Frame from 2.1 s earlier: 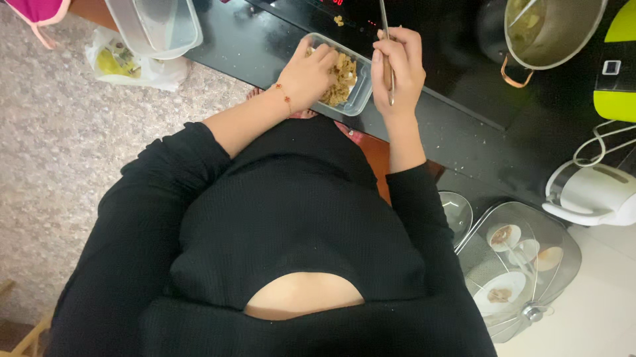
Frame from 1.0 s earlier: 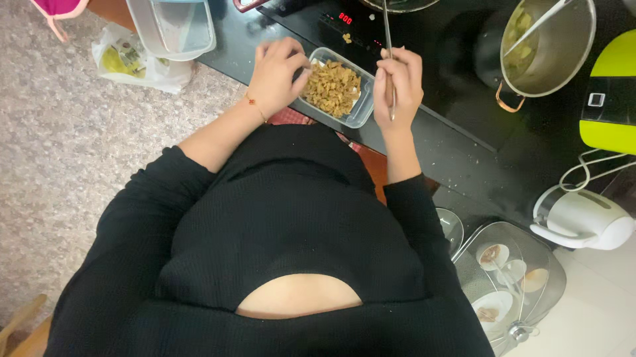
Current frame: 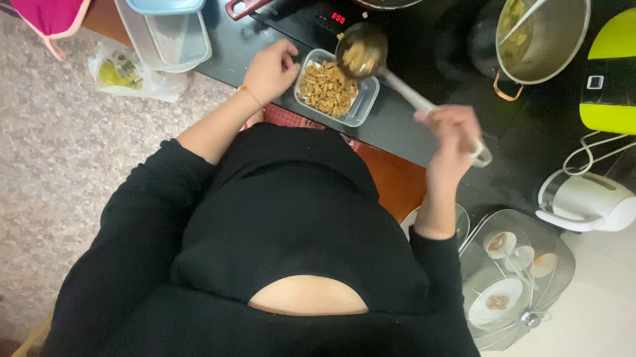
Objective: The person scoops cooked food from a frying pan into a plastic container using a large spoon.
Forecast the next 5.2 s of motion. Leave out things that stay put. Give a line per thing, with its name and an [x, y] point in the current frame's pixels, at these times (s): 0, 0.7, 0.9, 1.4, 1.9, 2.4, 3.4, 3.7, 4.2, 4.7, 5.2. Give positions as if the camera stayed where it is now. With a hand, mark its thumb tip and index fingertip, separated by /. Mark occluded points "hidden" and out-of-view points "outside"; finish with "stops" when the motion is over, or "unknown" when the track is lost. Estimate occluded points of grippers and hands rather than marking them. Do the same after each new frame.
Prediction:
metal ladle with wooden handle: [402, 89] [406, 133] [407, 132] [413, 129] [408, 125] [410, 129] outside outside [376, 6] [371, 14] [374, 14]
frying pan with red handle: [388, 3] [388, 3] [388, 3] outside outside outside stops
left hand: [295, 68]/[295, 57] [344, 37]/[325, 37] [331, 32]/[323, 34] outside outside [332, 45]/[339, 42] [233, 93]/[236, 80] [185, 129]/[186, 129] [166, 171]/[162, 178] [171, 160]/[169, 163] [170, 164]/[169, 169]
right hand: [441, 116]/[431, 124] [406, 175]/[401, 169] [408, 178]/[402, 171] [416, 175]/[409, 170] [414, 169]/[406, 164] [417, 177]/[409, 171] outside outside/[382, 9] [380, 51]/[374, 48] [367, 58]/[363, 55] [378, 56]/[371, 54]

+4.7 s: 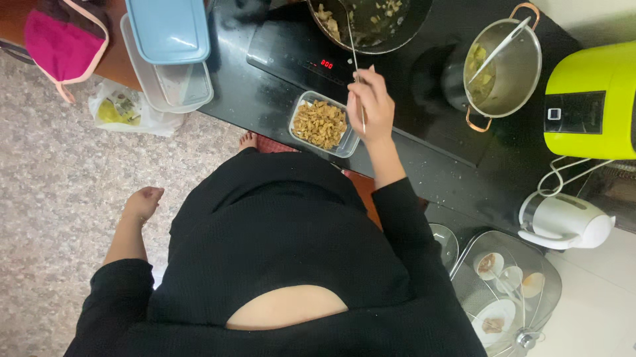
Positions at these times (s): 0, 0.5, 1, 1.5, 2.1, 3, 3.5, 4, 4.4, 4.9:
metal ladle with wooden handle: [354, 55] [356, 54] [390, 45] [377, 38] [357, 57] [341, 66] [332, 60] [338, 48] [363, 44] [373, 133]
left hand: [165, 188]/[163, 192] [165, 192]/[162, 197] [165, 192]/[161, 195] [163, 195]/[161, 202] [166, 193]/[164, 196] [170, 173]/[168, 177] [165, 150]/[162, 154] [162, 140]/[159, 142] [167, 140]/[162, 146] [176, 144]/[174, 146]
right hand: [353, 90]/[349, 88] [361, 88]/[356, 87] [423, 60]/[413, 65] [389, 59]/[380, 64] [357, 94]/[352, 92] [328, 107]/[329, 104] [318, 102]/[319, 100] [342, 84]/[334, 85] [401, 65]/[389, 68] [400, 154]/[389, 157]

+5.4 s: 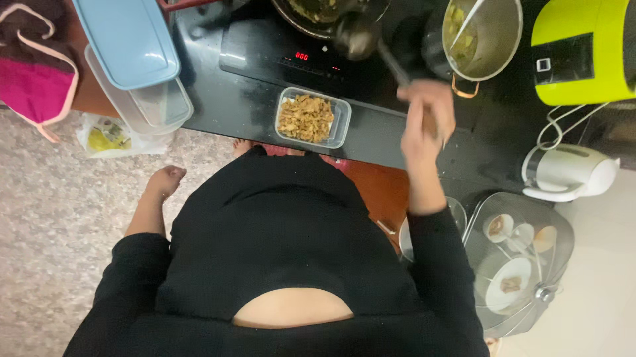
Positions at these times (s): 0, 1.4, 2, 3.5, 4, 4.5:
metal ladle with wooden handle: [393, 65] hidden outside [312, 56] [309, 58] [330, 37]
left hand: [189, 169]/[185, 171] [182, 210]/[185, 215] [180, 210]/[183, 215] [280, 107]/[275, 104] stops

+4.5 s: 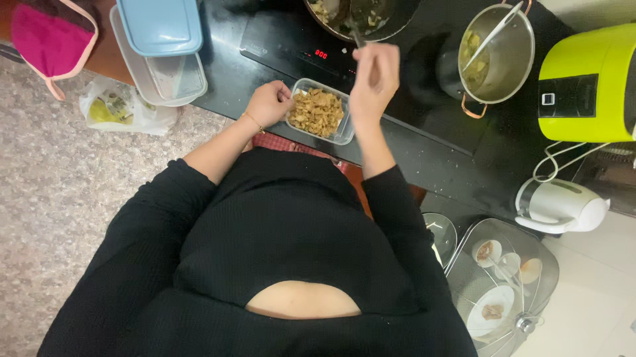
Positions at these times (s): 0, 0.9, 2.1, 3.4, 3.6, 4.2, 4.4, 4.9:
metal ladle with wooden handle: [358, 38] [374, 118] [422, 82] [372, 17] [360, 11] [355, 25] [347, 29] [340, 46]
right hand: [365, 51]/[357, 56] [397, 142]/[385, 140] [457, 102]/[454, 105] [378, 13]/[371, 20] [366, 5]/[359, 11] [358, 25]/[353, 33] [351, 46]/[345, 54] [332, 82]/[331, 83]

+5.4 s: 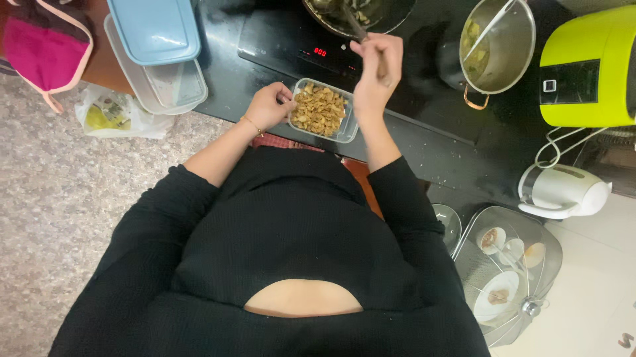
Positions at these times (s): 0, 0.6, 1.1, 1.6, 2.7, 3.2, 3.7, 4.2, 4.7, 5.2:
metal ladle with wooden handle: [358, 30] [385, 35] [405, 30] [398, 115] outside outside outside outside outside outside
right hand: [368, 45]/[361, 51] [424, 45]/[413, 51] [443, 40]/[434, 45] [424, 138]/[417, 140] outside outside outside outside outside outside

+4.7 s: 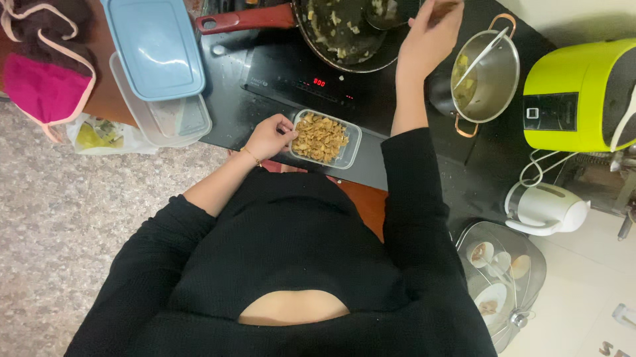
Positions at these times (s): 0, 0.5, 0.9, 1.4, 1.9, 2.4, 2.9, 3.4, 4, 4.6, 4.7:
metal ladle with wooden handle: [407, 20] outside outside [362, 22] [368, 56] [374, 75] [356, 93] [343, 97] [348, 99] stops
right hand: [436, 2]/outside outside outside [372, 32]/[371, 27] [402, 71]/[401, 68] [395, 106]/[393, 104] [348, 136]/[347, 133] [329, 142]/[330, 136] [334, 149]/[335, 140] stops

